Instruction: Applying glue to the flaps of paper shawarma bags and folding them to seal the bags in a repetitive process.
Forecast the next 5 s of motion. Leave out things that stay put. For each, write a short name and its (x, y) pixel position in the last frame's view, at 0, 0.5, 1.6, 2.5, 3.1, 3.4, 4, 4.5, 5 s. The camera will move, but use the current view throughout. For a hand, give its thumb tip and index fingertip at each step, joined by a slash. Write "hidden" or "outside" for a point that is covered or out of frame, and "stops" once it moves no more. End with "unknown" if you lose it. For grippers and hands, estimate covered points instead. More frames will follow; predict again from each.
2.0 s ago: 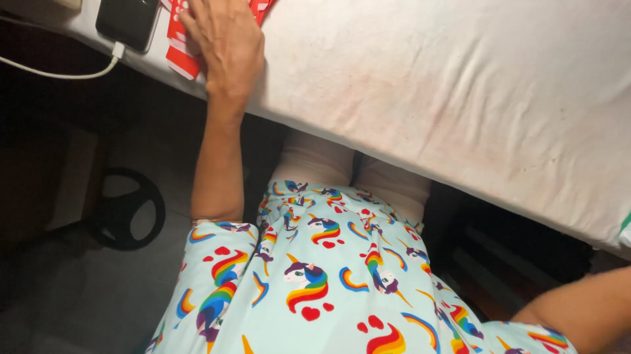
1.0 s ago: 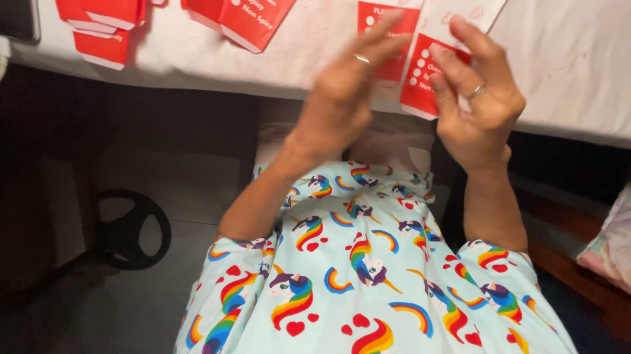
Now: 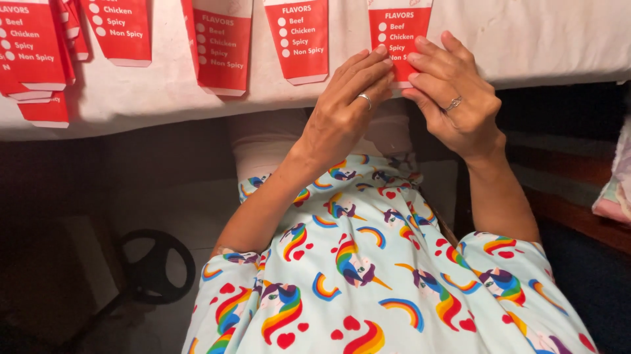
red and white paper shawarma bag: (400, 29) (401, 32) (575, 41) (614, 37) (614, 37) (614, 37) (628, 34) (616, 9) (616, 9)
red and white paper shawarma bag: (299, 34) (299, 34) (410, 18) (494, 28) (492, 30) (492, 33) (559, 31) (557, 17) (557, 17)
red and white paper shawarma bag: (223, 39) (223, 39) (223, 39) (223, 39) (223, 39) (223, 39) (223, 39) (222, 24) (394, 33)
left hand: (388, 94)/(395, 81) (395, 71)/(390, 71) (434, 91)/(432, 42) (465, 82)/(459, 77) (468, 66)/(466, 58) (450, 67)/(472, 51) (509, 63)/(540, 34) (232, 29)/outside (363, 53)/outside
right hand: (403, 87)/(410, 81) (408, 68)/(416, 75) (542, 81)/(552, 49) (481, 79)/(493, 72) (488, 63)/(500, 64) (561, 59)/(548, 47) (593, 61)/(604, 35) (593, 61)/(621, 35) (377, 100)/(388, 56)

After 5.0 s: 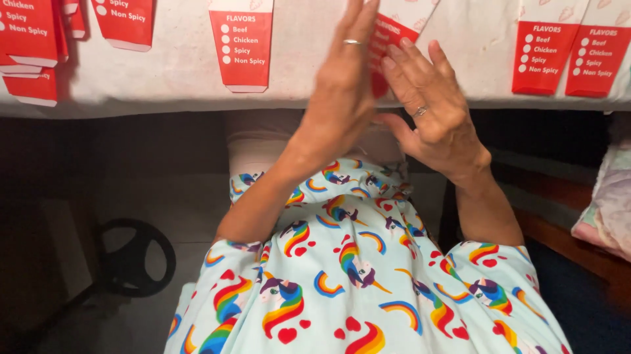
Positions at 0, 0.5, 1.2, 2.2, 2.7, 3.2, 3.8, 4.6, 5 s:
red and white paper shawarma bag: (545, 39) (545, 39) (545, 39) (545, 39) (545, 39) (553, 59) (545, 40) stops
red and white paper shawarma bag: (396, 41) (396, 36) (427, 35) (428, 36) (458, 44) (494, 51) (487, 31) stops
red and white paper shawarma bag: (242, 35) (242, 35) (242, 35) (242, 35) (242, 35) (242, 35) (344, 32) (440, 35) (435, 37)
left hand: (365, 58)/outside (337, 50)/(345, 30) (410, 33)/(404, 2) (408, 82)/(417, 69) (423, 84)/(449, 57) (456, 87)/(491, 53) (323, 67)/(336, 8) (427, 91)/(433, 74) (420, 94)/(420, 84)
right hand: (375, 106)/(390, 63) (403, 88)/(399, 79) (445, 87)/(450, 74) (433, 78)/(441, 77) (552, 76)/(545, 55) (537, 82)/(533, 67) (474, 82)/(472, 64) (438, 92)/(449, 75) (437, 88)/(441, 85)

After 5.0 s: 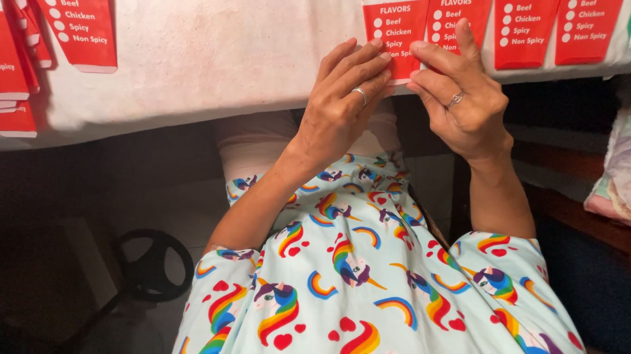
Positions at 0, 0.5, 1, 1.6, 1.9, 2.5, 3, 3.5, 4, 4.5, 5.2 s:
red and white paper shawarma bag: (395, 27) (392, 25) (391, 10) stops
red and white paper shawarma bag: (82, 31) (82, 31) (206, 28) (325, 25) (327, 28) (325, 35) (328, 31) (322, 19) stops
left hand: (393, 85)/(389, 76) (377, 67)/(384, 65) unknown
right hand: (409, 77)/(413, 74) (412, 66)/(410, 64) (414, 64)/(397, 58) (415, 61)/(395, 61) (424, 66)/(394, 56) (346, 85)/(352, 80) (353, 67)/(348, 73) (345, 77)/(324, 79) (265, 147)/(259, 123) (213, 166)/(203, 140) (296, 69)/(301, 28)

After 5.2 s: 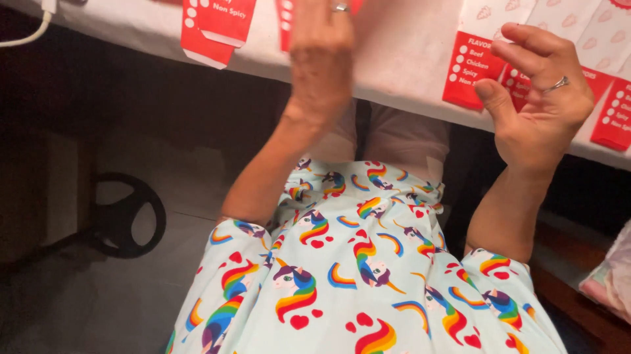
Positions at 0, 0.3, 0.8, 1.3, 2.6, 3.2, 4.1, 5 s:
red and white paper shawarma bag: (291, 22) (437, 33) (440, 40) (435, 41) (431, 38) (432, 30) stops
red and white paper shawarma bag: hidden (348, 30) (348, 30) (348, 30) (381, 32) (383, 31) (375, 37) (370, 23)
red and white paper shawarma bag: hidden (306, 20) (306, 20) (306, 20) (306, 20) (306, 20) (306, 20) (323, 26)
left hand: (326, 27)/(335, 25) (434, 66)/(427, 13) (414, 89)/(426, 62) (409, 92)/(412, 82) (390, 60)/(386, 24) (367, 78)/(373, 59) (353, 59)/(358, 55) (326, 44)/(322, 12)
right hand: (477, 78)/(497, 46) (475, 73)/(492, 45) (421, 96)/(437, 75) (423, 94)/(431, 88) (432, 83)/(420, 69) (379, 80)/(387, 66) (381, 69)/(380, 68) (380, 67)/(367, 53)

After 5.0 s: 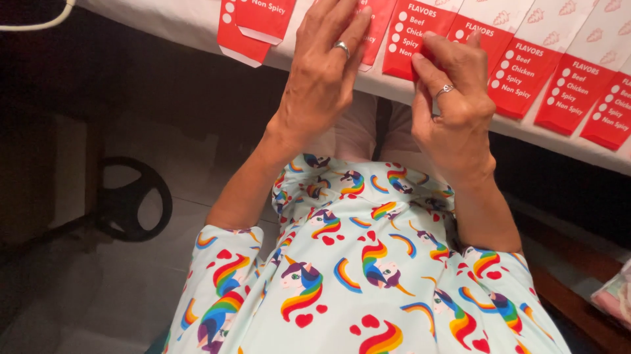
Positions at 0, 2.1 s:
red and white paper shawarma bag: (367, 26) (360, 4)
left hand: (366, 44)/(368, 11) outside/(248, 0)
right hand: (424, 72)/(414, 58) (369, 57)/(360, 52)

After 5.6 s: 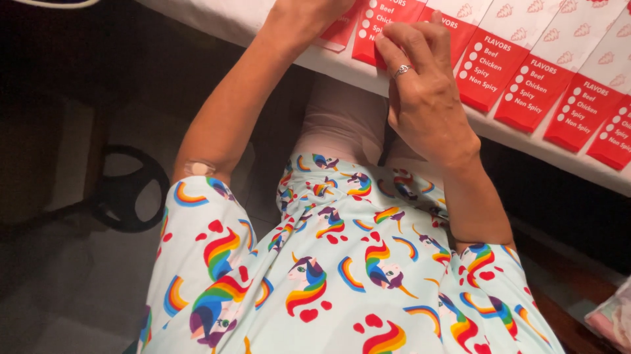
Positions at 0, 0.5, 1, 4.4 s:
red and white paper shawarma bag: hidden (337, 27) (335, 29) (406, 11)
right hand: (404, 64)/(379, 37) (333, 75)/(342, 56) (328, 57)/(344, 43) (435, 35)/(434, 10)

